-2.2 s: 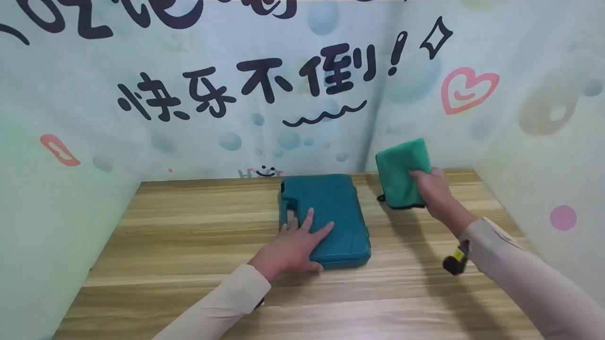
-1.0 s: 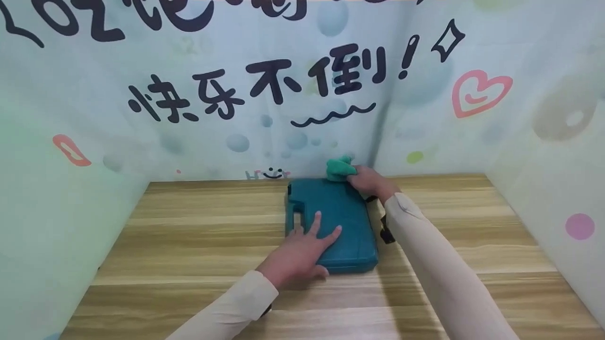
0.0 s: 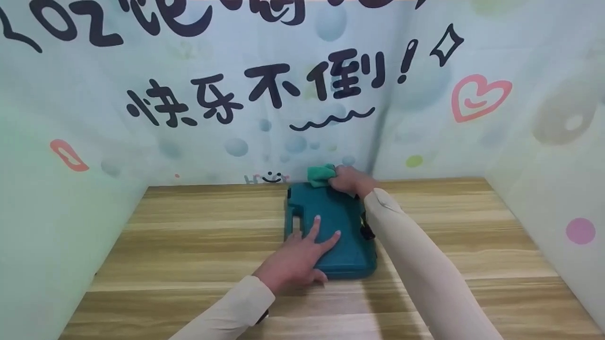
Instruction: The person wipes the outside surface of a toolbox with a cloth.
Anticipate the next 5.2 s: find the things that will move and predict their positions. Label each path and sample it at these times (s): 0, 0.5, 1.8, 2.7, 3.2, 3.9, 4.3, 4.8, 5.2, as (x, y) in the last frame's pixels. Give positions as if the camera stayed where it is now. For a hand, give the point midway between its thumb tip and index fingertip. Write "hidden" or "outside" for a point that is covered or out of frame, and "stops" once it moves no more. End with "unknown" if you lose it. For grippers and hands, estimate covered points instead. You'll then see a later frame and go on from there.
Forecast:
green cloth with black trim: (323, 176) (303, 177) (277, 183) (287, 179) (302, 177) (343, 174) (321, 176) (292, 180) (288, 187)
right hand: (331, 174) (312, 175) (286, 180) (295, 179) (308, 176) (347, 171) (330, 175) (302, 181) (290, 183)

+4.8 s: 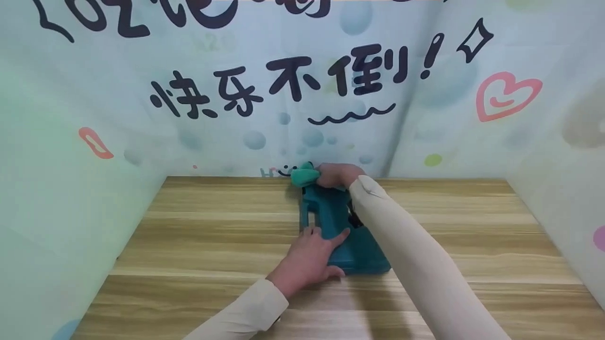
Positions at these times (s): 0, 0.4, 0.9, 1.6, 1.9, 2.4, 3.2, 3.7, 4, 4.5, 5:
teal plastic toolbox: (344, 227) (344, 227) (344, 227) (344, 227) (344, 227) (347, 224) (342, 227) (316, 236) (333, 237) (348, 241) (351, 246)
green cloth with black trim: (307, 176) (303, 182) (306, 207) (308, 217) (342, 180) (403, 184) (473, 209) (484, 205) (473, 198) (448, 199) (436, 201)
left hand: (346, 245) (346, 244) (345, 244) (346, 243) (332, 223) (305, 211) (302, 209) (317, 192) (345, 194) (387, 223) (389, 236)
right hand: (317, 177) (305, 179) (305, 211) (312, 213) (348, 170) (409, 168) (481, 195) (493, 188) (482, 183) (458, 187) (442, 189)

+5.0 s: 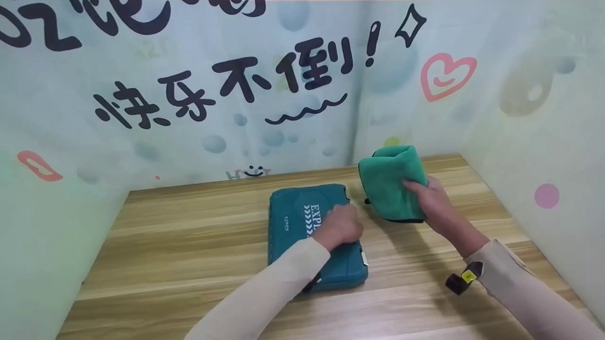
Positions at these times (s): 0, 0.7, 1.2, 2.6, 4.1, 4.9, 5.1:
green cloth with black trim: (393, 183) (368, 178) (331, 197) (291, 196) (306, 196) (321, 185) (321, 184)
left hand: (354, 222) (329, 259) (336, 257) (331, 263) (322, 265) (301, 248) (295, 243)
right hand: (398, 171) (371, 167) (330, 193) (284, 196) (306, 196) (320, 180) (319, 180)

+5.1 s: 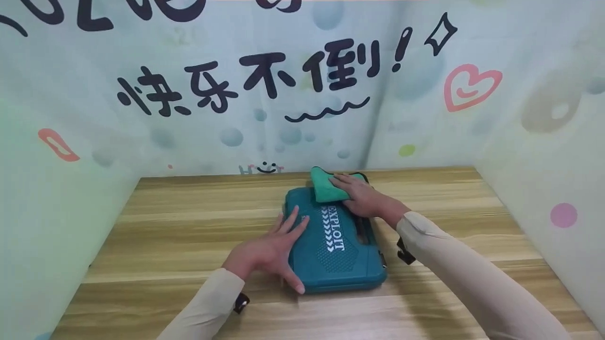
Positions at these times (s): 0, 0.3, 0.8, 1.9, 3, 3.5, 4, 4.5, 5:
green cloth with black trim: (336, 186) (336, 187) (320, 209) (318, 256) (344, 192) (348, 193) (353, 239) (353, 263) (353, 239)
right hand: (334, 181) (334, 183) (320, 213) (313, 264) (342, 193) (346, 194) (356, 241) (355, 265) (358, 238)

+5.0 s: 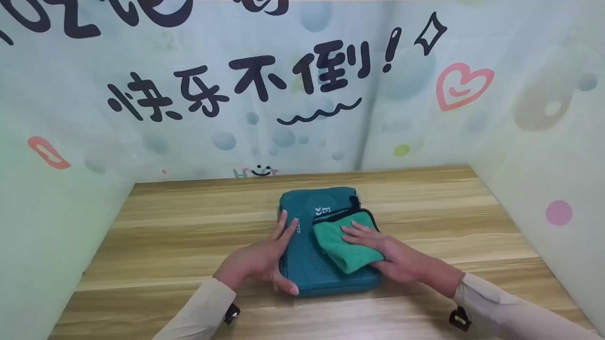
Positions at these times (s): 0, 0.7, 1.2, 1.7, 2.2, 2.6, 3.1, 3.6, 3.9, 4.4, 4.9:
green cloth with black trim: (347, 241) (356, 227) (361, 238) (358, 235) (353, 222) (347, 202) (347, 181) (355, 189) (363, 201) (367, 219) (362, 233)
left hand: (297, 244) (297, 244) (297, 244) (325, 246) unknown
right hand: (352, 240) (359, 229) (363, 240) (362, 236) (356, 221) (350, 199) (351, 175) (354, 183) (359, 198) (363, 227) (359, 234)

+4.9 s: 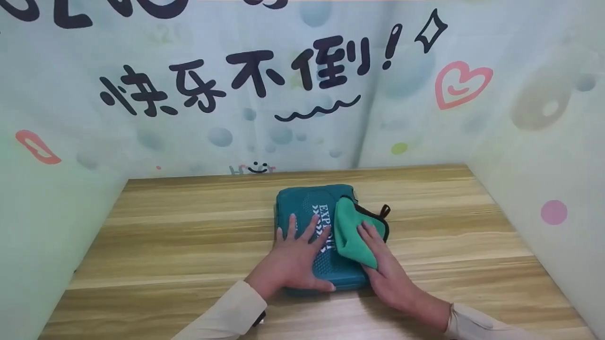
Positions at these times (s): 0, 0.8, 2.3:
green cloth with black trim: (359, 231) (343, 276) hidden
right hand: (357, 232) (336, 281) unknown

